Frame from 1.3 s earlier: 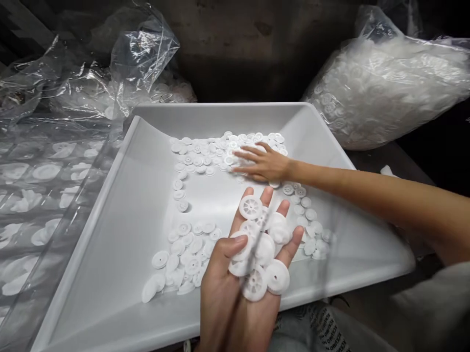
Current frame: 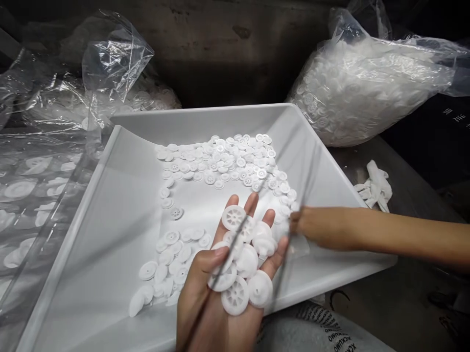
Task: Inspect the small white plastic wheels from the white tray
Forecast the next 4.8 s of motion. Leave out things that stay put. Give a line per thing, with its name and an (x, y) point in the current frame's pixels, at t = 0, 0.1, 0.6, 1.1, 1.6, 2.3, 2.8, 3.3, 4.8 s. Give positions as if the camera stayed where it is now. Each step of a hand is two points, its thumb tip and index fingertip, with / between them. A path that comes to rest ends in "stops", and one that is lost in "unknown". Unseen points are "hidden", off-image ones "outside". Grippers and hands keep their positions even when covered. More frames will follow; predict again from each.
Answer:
handful of white plastic wheels: (242, 258) (243, 259) (159, 286) (99, 296) (97, 296) (184, 268) (227, 261) (233, 265) (241, 265)
pile of small white plastic wheels: (231, 167) (231, 167) (227, 168) (223, 171) (227, 165) (222, 166) (216, 169) stops
left hand: (228, 237)/(230, 197) (228, 237)/(231, 198) (131, 269)/(138, 214) (66, 247)/(92, 205) (63, 286)/(70, 235) (165, 260)/(173, 212) (218, 240)/(226, 199) (219, 248)/(233, 205) (228, 249)/(242, 206)

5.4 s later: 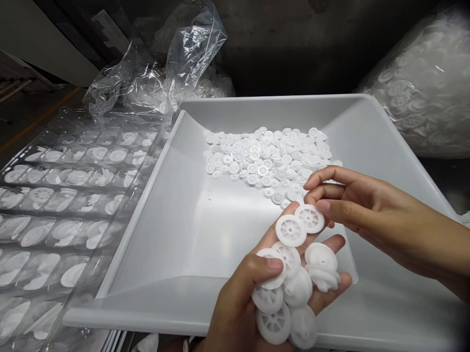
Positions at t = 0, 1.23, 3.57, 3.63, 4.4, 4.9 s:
handful of white plastic wheels: (293, 274) (281, 262) (285, 262) (285, 263) (279, 265) (281, 265)
white spoked plastic wheel: hidden (311, 261) (311, 257) (308, 254) (319, 248) (319, 226)
left hand: (286, 257)/(299, 202) (271, 244)/(280, 196) (271, 243)/(274, 205) (274, 244)/(275, 208) (270, 244)/(277, 200) (272, 248)/(278, 203)
right hand: (313, 196)/(306, 191) (309, 272)/(310, 239) unknown

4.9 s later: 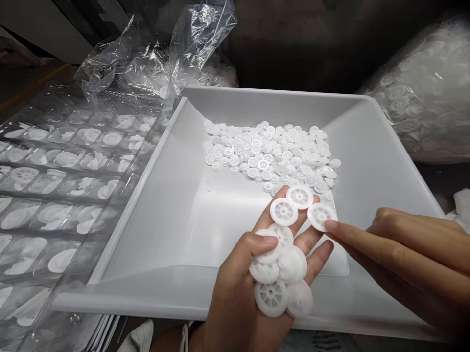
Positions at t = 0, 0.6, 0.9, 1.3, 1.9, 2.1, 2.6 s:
white spoked plastic wheel: (322, 216) (319, 218) (326, 224) (373, 227) hidden hidden hidden
left hand: (278, 233)/(280, 194) (276, 227)/(283, 190) (285, 231)/(291, 191) (277, 231)/(282, 190) (273, 225)/(274, 190) (270, 224)/(274, 193) (272, 222)/(269, 193)
right hand: (356, 247)/(328, 227) (348, 250)/(331, 231) (316, 231)/(326, 218) (355, 214)/(350, 233) (293, 270)/(283, 243) (299, 264)/(289, 251) (300, 259)/(287, 237)

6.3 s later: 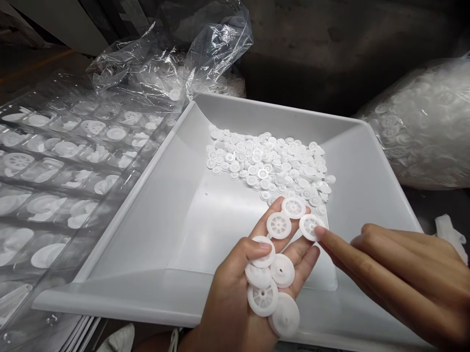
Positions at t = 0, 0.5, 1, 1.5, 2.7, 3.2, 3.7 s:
handful of white plastic wheels: (278, 264) (277, 264) (277, 267) (282, 263) (284, 263) (282, 260) (285, 250)
left hand: (273, 243)/(280, 202) (273, 240)/(271, 206) (274, 225)/(303, 196) (258, 223)/(285, 200) (274, 236)/(283, 201) (264, 228)/(277, 201) (267, 229)/(283, 198)
right hand: (358, 268)/(321, 234) (350, 265)/(328, 237) (329, 277)/(285, 270) (332, 282)/(301, 261) (356, 339)/(315, 259) (309, 317)/(296, 289) (308, 283)/(293, 268)

